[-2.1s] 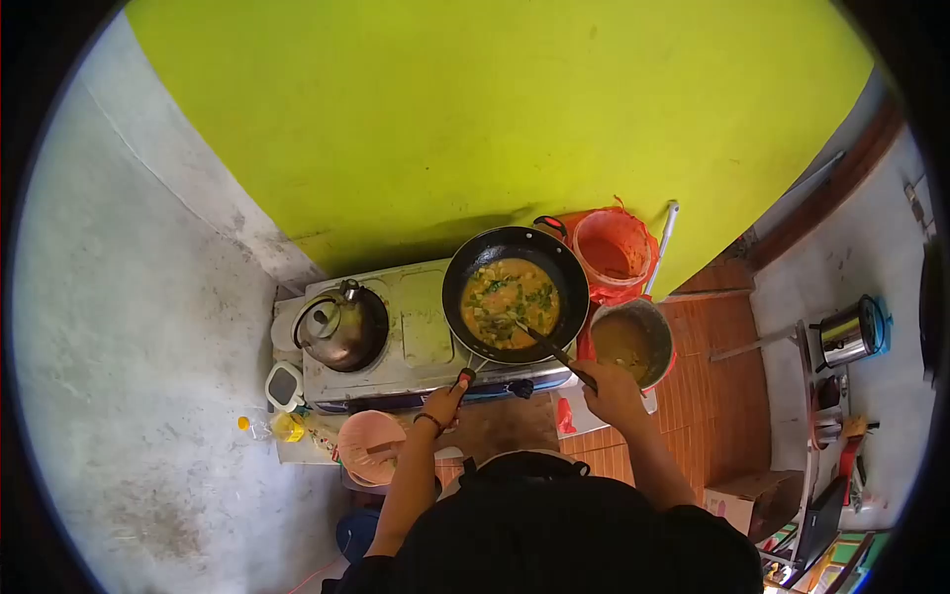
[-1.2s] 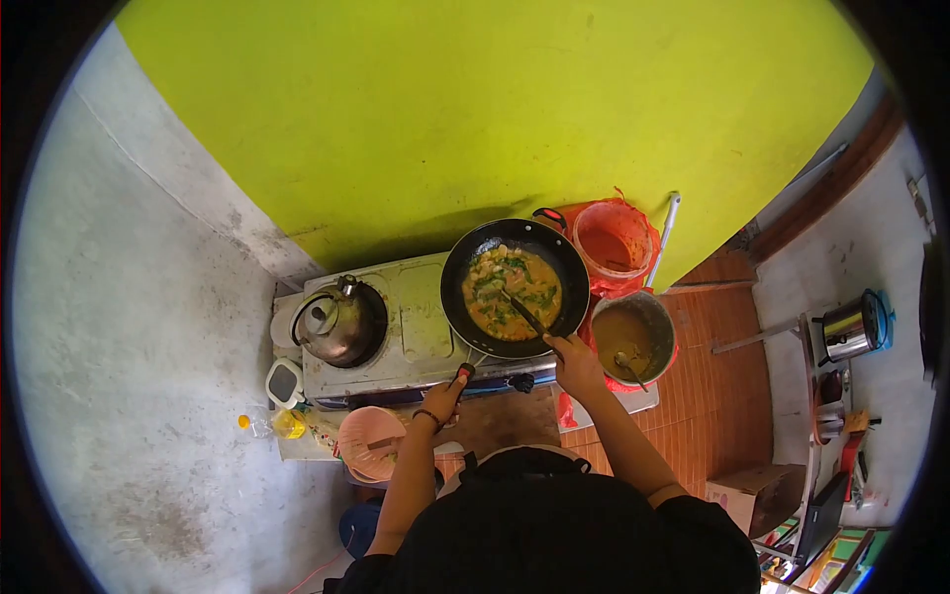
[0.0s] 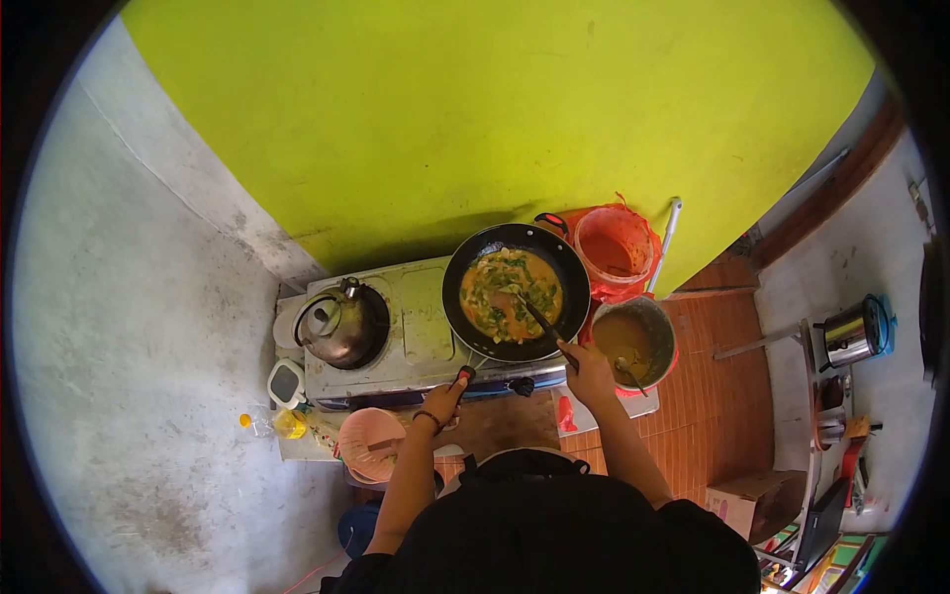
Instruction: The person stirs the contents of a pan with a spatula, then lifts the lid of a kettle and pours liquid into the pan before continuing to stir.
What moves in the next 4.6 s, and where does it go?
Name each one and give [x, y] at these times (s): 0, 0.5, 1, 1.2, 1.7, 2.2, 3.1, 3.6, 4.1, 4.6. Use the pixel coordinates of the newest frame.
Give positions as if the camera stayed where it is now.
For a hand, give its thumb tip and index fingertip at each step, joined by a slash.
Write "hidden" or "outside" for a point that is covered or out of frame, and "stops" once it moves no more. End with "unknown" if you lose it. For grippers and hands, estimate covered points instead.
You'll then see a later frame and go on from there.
metal spatula with black handle: [536, 315] [546, 319] [586, 337] [573, 329] [554, 297] [558, 318] [542, 315] [534, 328] [582, 347] [542, 326]
right hand: [573, 366]/[563, 343] [586, 363]/[575, 345] [632, 373]/[623, 357] [617, 364]/[608, 350] [583, 345]/[579, 320] [598, 361]/[589, 346] [581, 359]/[570, 339] [575, 366]/[563, 349] [621, 372]/[613, 354] [587, 363]/[574, 346]

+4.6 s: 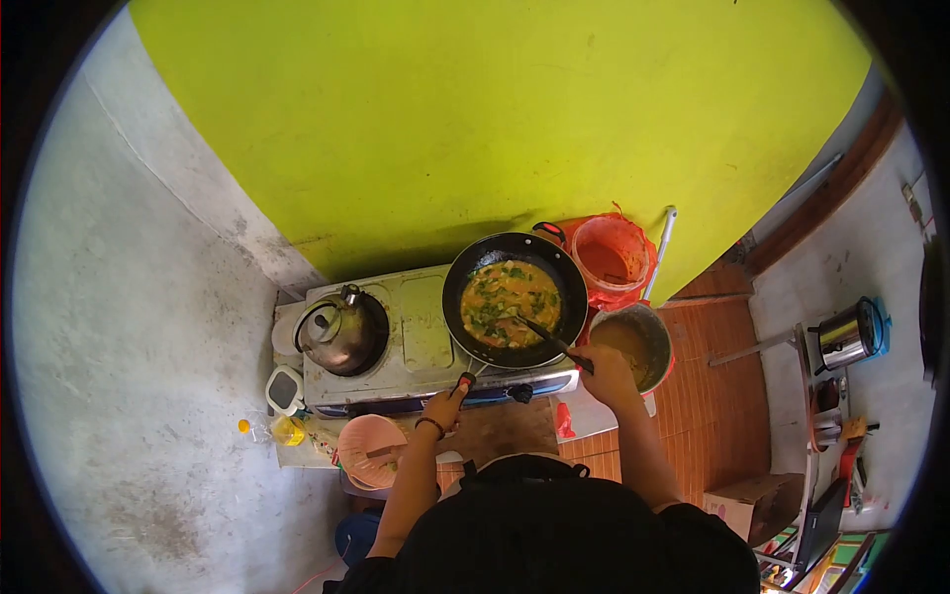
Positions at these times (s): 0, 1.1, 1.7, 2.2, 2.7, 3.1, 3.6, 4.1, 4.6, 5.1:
metal spatula with black handle: [542, 333] [548, 361] [542, 302] [537, 289] [527, 297] [510, 311] [557, 331] [545, 297] [548, 302] [539, 310]
right hand: [586, 368]/[573, 352] [593, 389]/[580, 371] [567, 347]/[569, 326] [569, 319]/[566, 305] [570, 329]/[564, 311] [547, 356]/[541, 337] [599, 363]/[590, 347] [570, 329]/[568, 316] [587, 341]/[583, 327] [566, 342]/[564, 330]

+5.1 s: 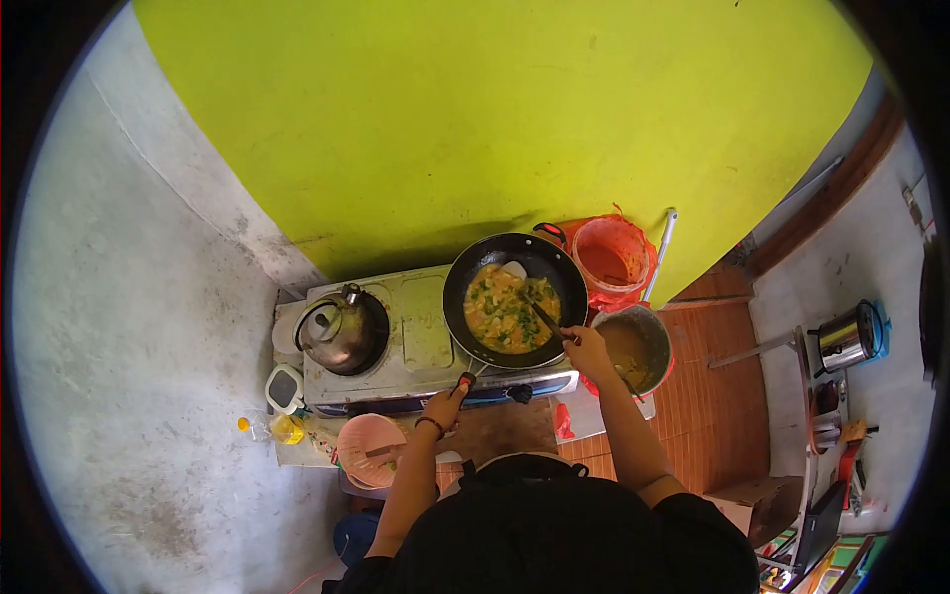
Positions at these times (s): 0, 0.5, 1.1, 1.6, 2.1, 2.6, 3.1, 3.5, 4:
metal spatula with black handle: [539, 310] [569, 293] [535, 330] [583, 351] [567, 339] [558, 313] [541, 323] stops
right hand: [566, 343]/[564, 330] [597, 337]/[595, 322] [579, 369]/[575, 353] [629, 381]/[622, 361] [610, 374]/[605, 357] [589, 358]/[586, 338] [575, 378]/[570, 358] [560, 383]/[560, 359] [547, 389]/[546, 376]

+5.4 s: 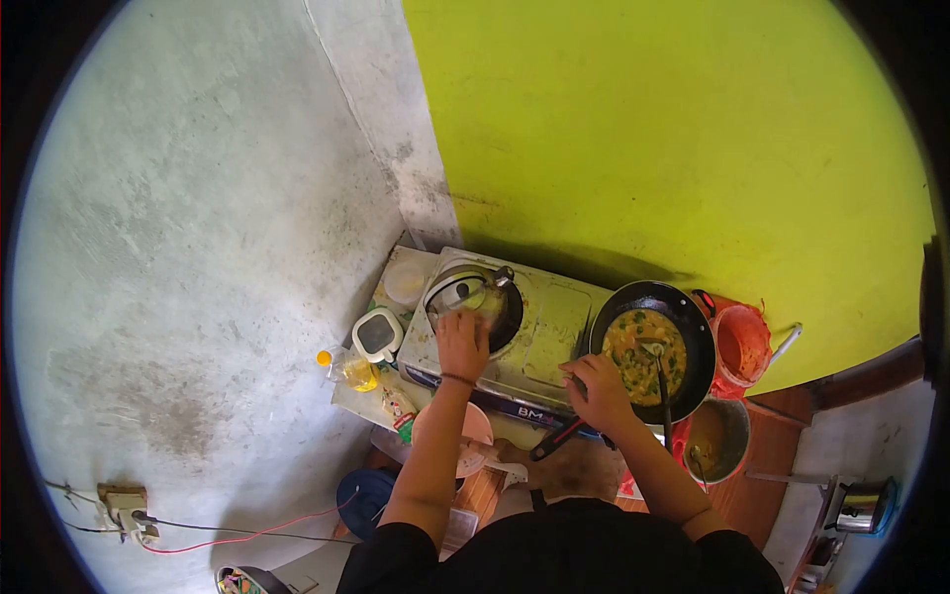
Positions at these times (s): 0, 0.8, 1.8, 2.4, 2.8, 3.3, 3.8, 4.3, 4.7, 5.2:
stainless steel kettle: [468, 303] [482, 306] [599, 365] [599, 360] [596, 362] [595, 365] [597, 366] [582, 371] [506, 373] [462, 346]
left hand: [488, 322]/[475, 316] [473, 277]/[449, 289] [653, 353]/[627, 335] [658, 354]/[637, 333] [657, 353]/[634, 338] [657, 356]/[632, 341] [644, 350]/[613, 332] [609, 345]/[577, 337] [508, 343]/[483, 344] [444, 315]/[435, 322]
right hand: [570, 383]/[566, 370] [576, 381]/[575, 368] [664, 371]/[664, 359] [661, 362]/[660, 355] [660, 364]/[660, 357] [657, 365]/[657, 357] [667, 374]/[667, 365] [647, 380]/[646, 369] [567, 375]/[565, 365] [499, 355]/[499, 343]

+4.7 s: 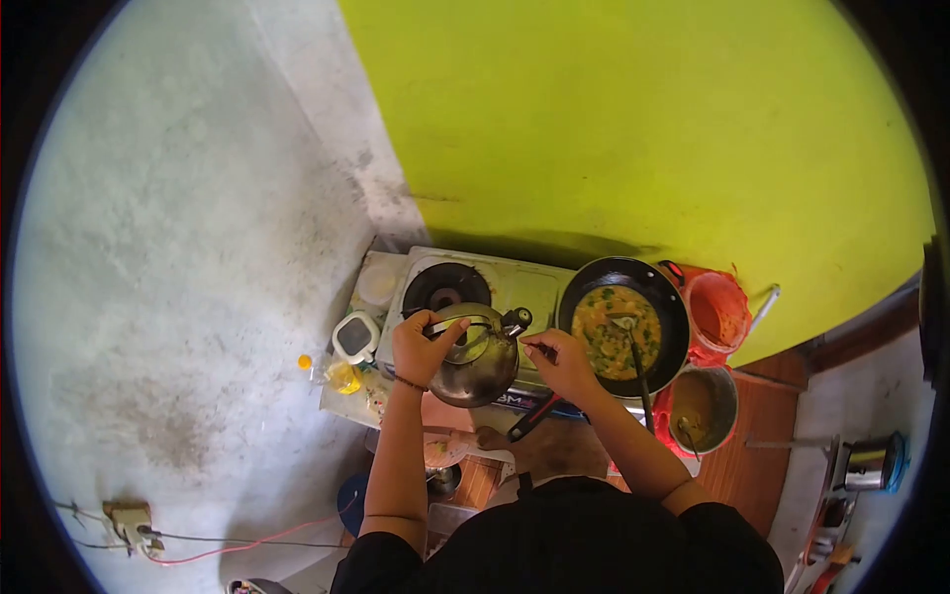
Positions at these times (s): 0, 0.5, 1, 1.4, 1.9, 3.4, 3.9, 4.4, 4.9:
metal spatula with black handle: [638, 364] [638, 364] [638, 364] [638, 364] [638, 364] [659, 360] [647, 369] [653, 363] [659, 334]
stainless steel kettle: [471, 355] [430, 336] [435, 296] [437, 288] [434, 286] [444, 293] stops
left hand: [465, 324]/[443, 328] [407, 306]/[400, 314] [415, 265]/[408, 271] [421, 258]/[415, 265] [420, 268]/[412, 260] [563, 411]/[549, 385] [556, 405]/[536, 410] stops
right hand: [528, 350]/[525, 341] [464, 339]/[463, 328] [487, 342]/[484, 332] [513, 341]/[510, 331] [524, 340]/[522, 330] [657, 419]/[667, 394] [658, 426]/[663, 404] [667, 419]/[666, 397] [675, 371]/[676, 358]

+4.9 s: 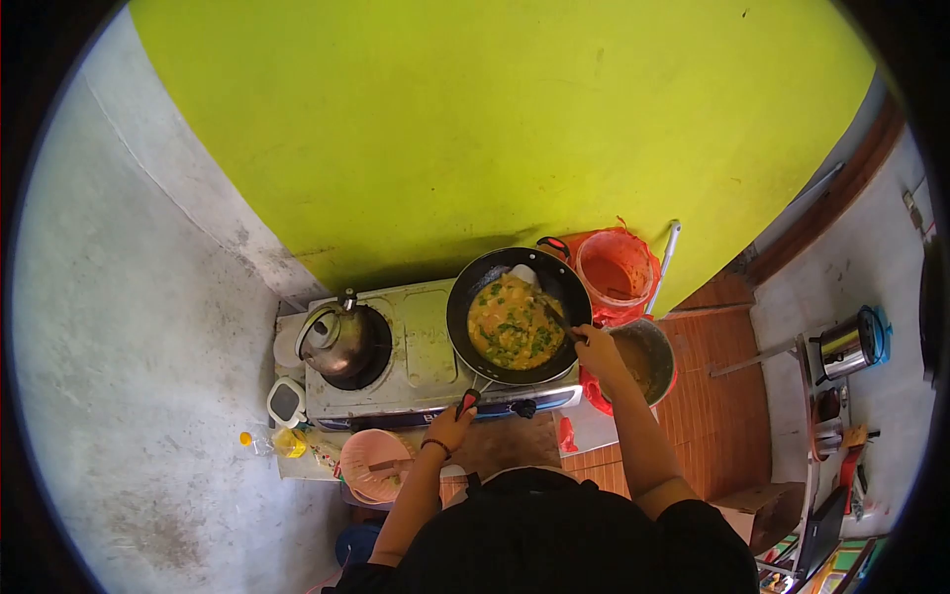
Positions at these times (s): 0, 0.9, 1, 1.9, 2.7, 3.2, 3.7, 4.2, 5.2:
metal spatula with black handle: [551, 312] [573, 361] [557, 350] [527, 309] [541, 366] [545, 355] [572, 319] [544, 352] [527, 323]
right hand: [579, 342]/[577, 329] [611, 389]/[605, 380] [598, 386]/[591, 376] [550, 357]/[548, 335] [586, 404]/[578, 389] [586, 397]/[578, 377] [594, 370]/[595, 352] [575, 393]/[572, 382] [557, 373]/[550, 355]

